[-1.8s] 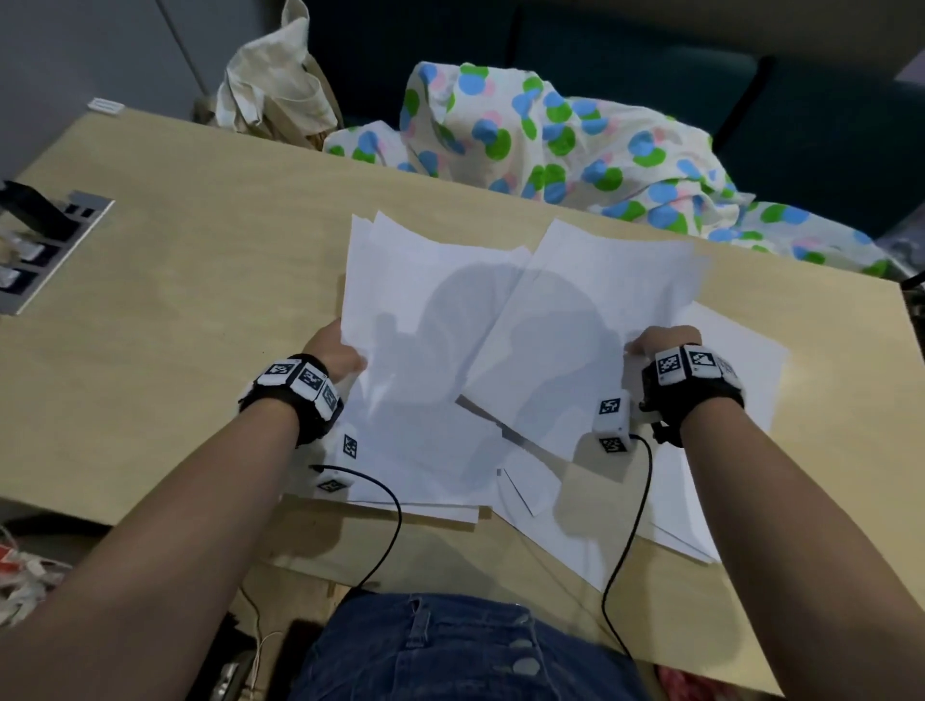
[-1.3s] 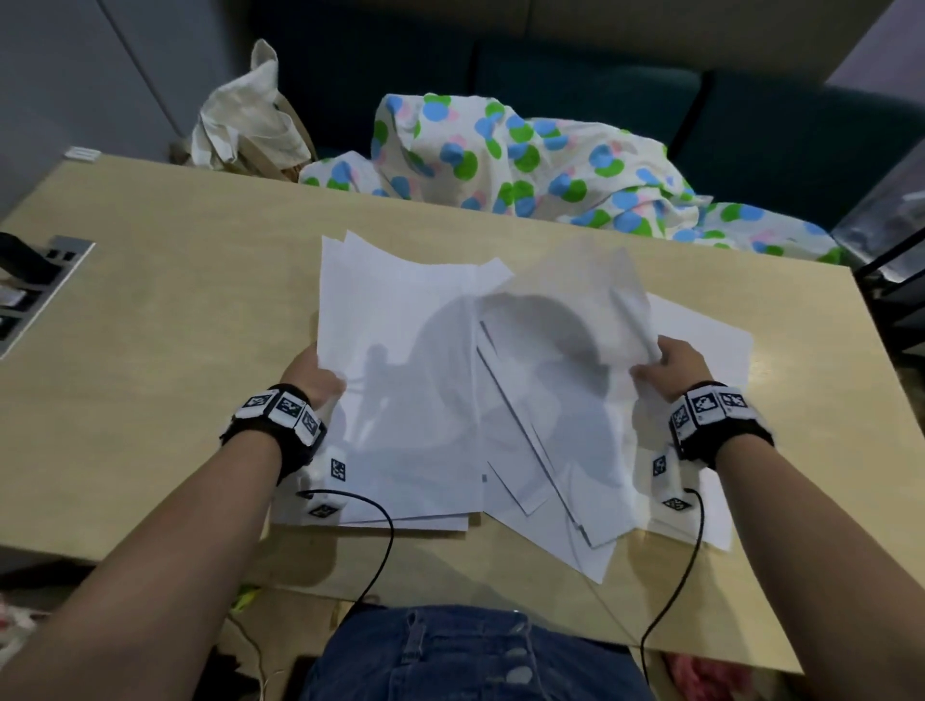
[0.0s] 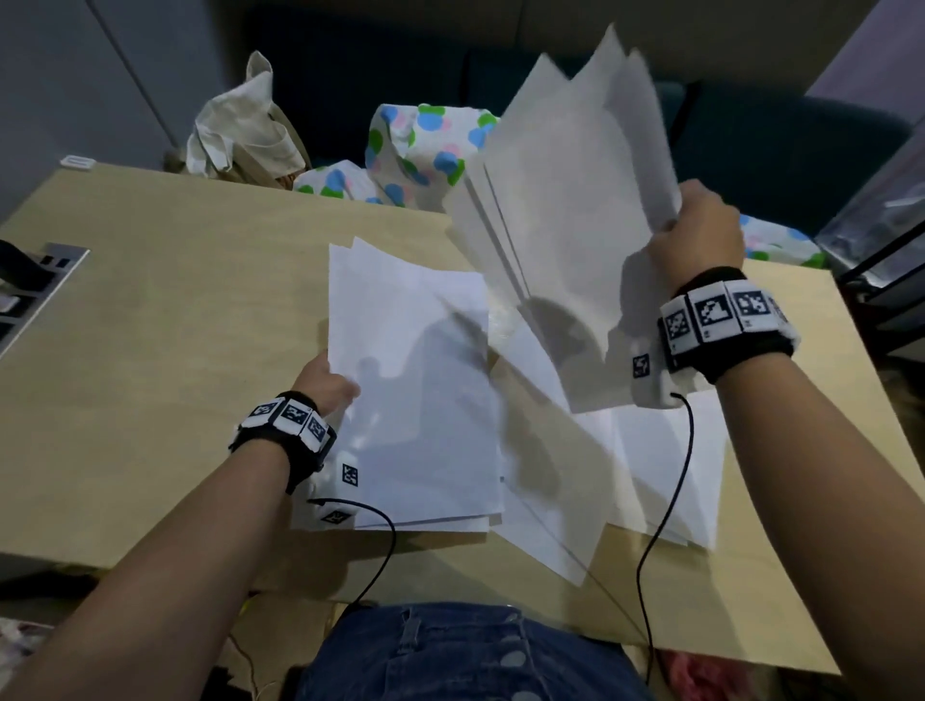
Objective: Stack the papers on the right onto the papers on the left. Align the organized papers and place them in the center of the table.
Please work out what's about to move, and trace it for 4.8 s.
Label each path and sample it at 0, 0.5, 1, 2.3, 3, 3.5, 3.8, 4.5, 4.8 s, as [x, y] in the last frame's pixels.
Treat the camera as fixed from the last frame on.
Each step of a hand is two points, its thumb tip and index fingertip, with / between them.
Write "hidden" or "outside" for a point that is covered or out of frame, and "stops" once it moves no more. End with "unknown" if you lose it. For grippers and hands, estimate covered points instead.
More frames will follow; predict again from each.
stack of white paper: [413, 387] [362, 394] [420, 401] [424, 403] [426, 400] [430, 406] [420, 410] [433, 415] [444, 406]
bunch of white paper sheets: [578, 231] [467, 382] hidden hidden hidden hidden hidden hidden hidden
bunch of white paper sheets: [614, 448] [614, 448] [614, 448] [601, 406] [549, 388] [581, 321] [548, 222] hidden hidden
left hand: [356, 396]/[355, 364] [338, 325]/[387, 352] [380, 387]/[367, 369] [371, 387]/[341, 362] [368, 388]/[350, 365] [371, 390]/[363, 367] [367, 319]/[371, 345] [380, 361]/[366, 369] [391, 383]/[372, 375]
right hand: [675, 227]/[677, 209] [531, 371]/[547, 358] [498, 402]/[505, 364] [639, 412]/[725, 405] [580, 407]/[602, 411] [651, 304]/[663, 277] [626, 226]/[650, 190] [498, 378]/[559, 356] [477, 393]/[527, 363]

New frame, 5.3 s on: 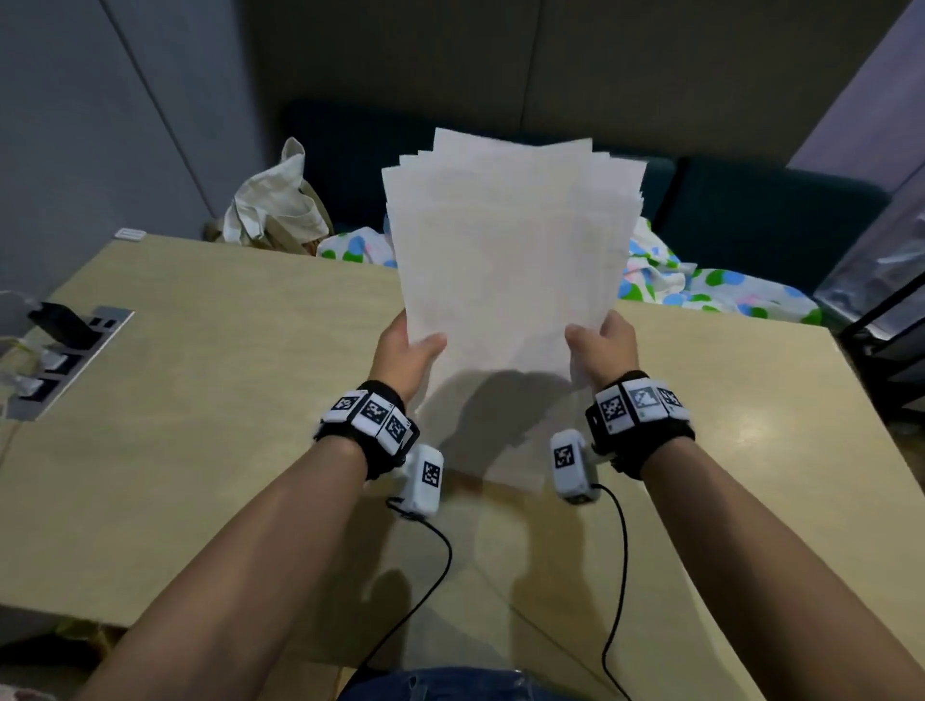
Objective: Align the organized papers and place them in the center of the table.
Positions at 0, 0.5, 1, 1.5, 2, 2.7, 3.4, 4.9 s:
stack of white paper: [509, 296] [504, 282] [491, 302] [489, 325] [503, 293] [509, 342] [505, 348] [497, 262]
left hand: [443, 337]/[434, 308] [448, 293]/[436, 270] [451, 289]/[432, 263] [451, 300]/[442, 259] [411, 368]/[409, 354] [410, 328]/[399, 310] [428, 360]/[410, 335] [410, 311]/[410, 304]
right hand: [572, 332]/[573, 319] [583, 301]/[615, 259] [572, 215]/[566, 151] [504, 264]/[493, 204] [580, 230]/[577, 220] [588, 376]/[598, 367] [613, 343]/[612, 305] [568, 266]/[565, 250]

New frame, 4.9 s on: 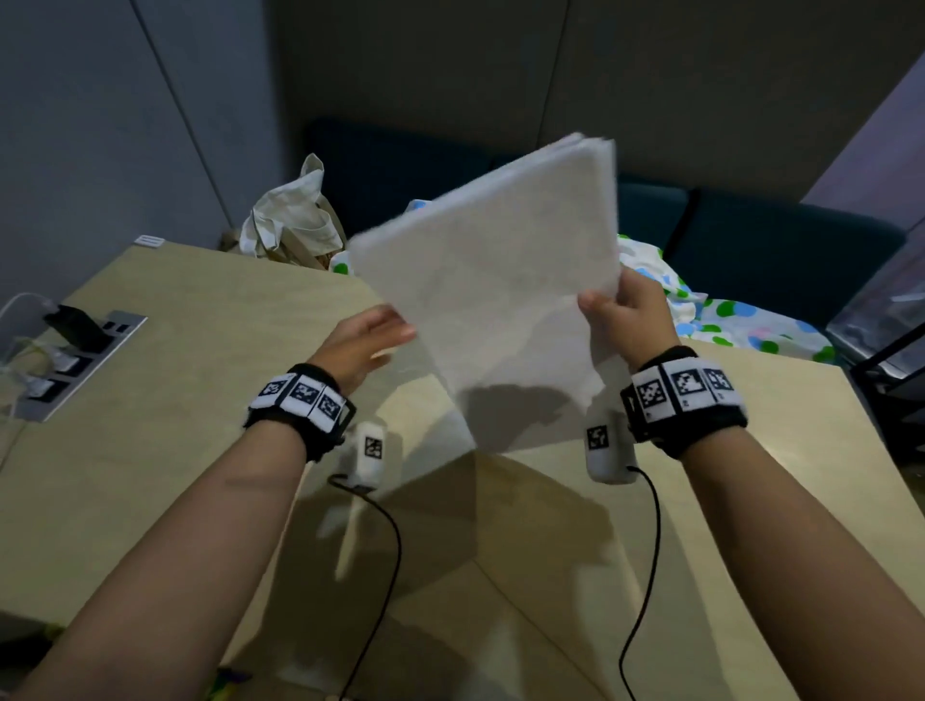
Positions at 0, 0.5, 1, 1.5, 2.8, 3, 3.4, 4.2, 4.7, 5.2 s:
stack of white paper: [509, 289] [521, 314] [509, 320] [494, 327] [524, 323] [522, 318] [516, 312] [518, 318] [519, 314] [507, 352]
left hand: [420, 333]/[420, 327] [460, 311]/[447, 281] [472, 269]/[452, 239] [475, 276]/[468, 250] [482, 276]/[463, 255] [461, 324]/[447, 293] [446, 360]/[435, 342] [446, 321]/[441, 285] [435, 370]/[431, 350] [418, 388]/[422, 382]
right hand: [580, 297]/[577, 282] [565, 350]/[581, 322] [589, 268]/[600, 190] [503, 292]/[455, 207] [588, 325]/[585, 310] [584, 355]/[595, 340] [574, 386]/[572, 377] [581, 324]/[613, 278] [576, 360]/[588, 341] [570, 405]/[565, 402]

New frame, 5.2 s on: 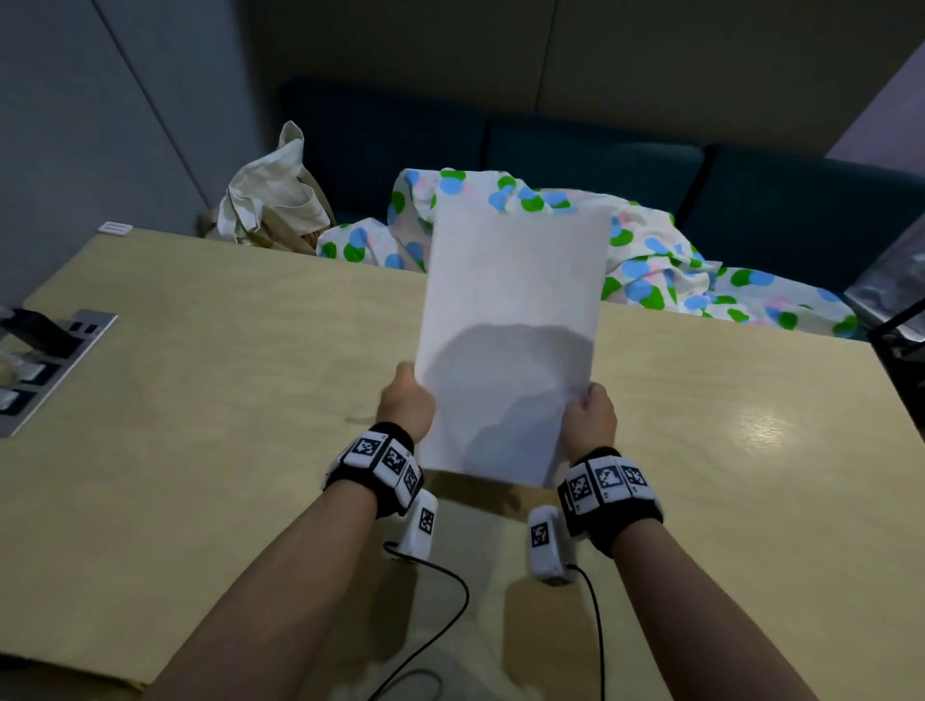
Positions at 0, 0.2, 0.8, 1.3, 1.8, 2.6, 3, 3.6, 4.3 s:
stack of white paper: [509, 344] [491, 415] [486, 417] stops
left hand: [412, 389]/[417, 381] [410, 435]/[420, 432] [396, 436]/[406, 437] [389, 436]/[398, 439] [400, 440]/[412, 448] [407, 440]/[405, 453] [398, 448]/[403, 460] [338, 513]/[345, 503] [376, 481]/[382, 495]
right hand: [579, 402]/[573, 397] [565, 446]/[555, 445] [553, 438]/[573, 423] [570, 431]/[537, 436] [582, 433]/[550, 433] [588, 435]/[565, 443] [588, 453]/[562, 456] [598, 562]/[600, 545] [563, 524]/[562, 534]

